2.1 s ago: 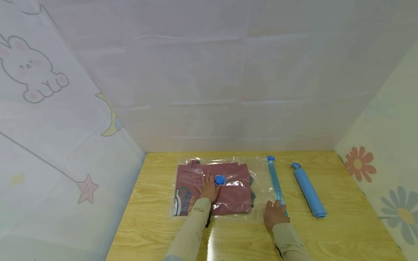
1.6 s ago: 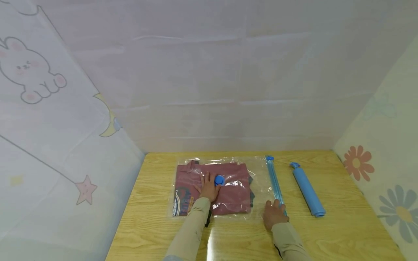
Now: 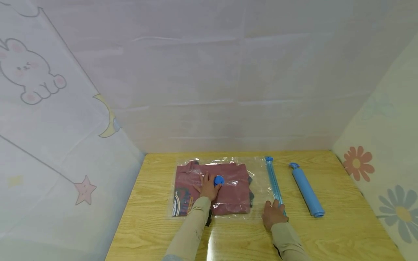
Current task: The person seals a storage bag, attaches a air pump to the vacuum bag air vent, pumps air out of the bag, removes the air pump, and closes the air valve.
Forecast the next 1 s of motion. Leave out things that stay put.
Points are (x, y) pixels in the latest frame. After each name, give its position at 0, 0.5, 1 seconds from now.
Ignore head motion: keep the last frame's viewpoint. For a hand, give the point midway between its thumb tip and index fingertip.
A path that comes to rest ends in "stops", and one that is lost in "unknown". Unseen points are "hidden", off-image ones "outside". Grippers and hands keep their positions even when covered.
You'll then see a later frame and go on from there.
round blue valve cap: (219, 181) (217, 180) (200, 179)
left hand: (223, 181) (221, 181) (203, 179)

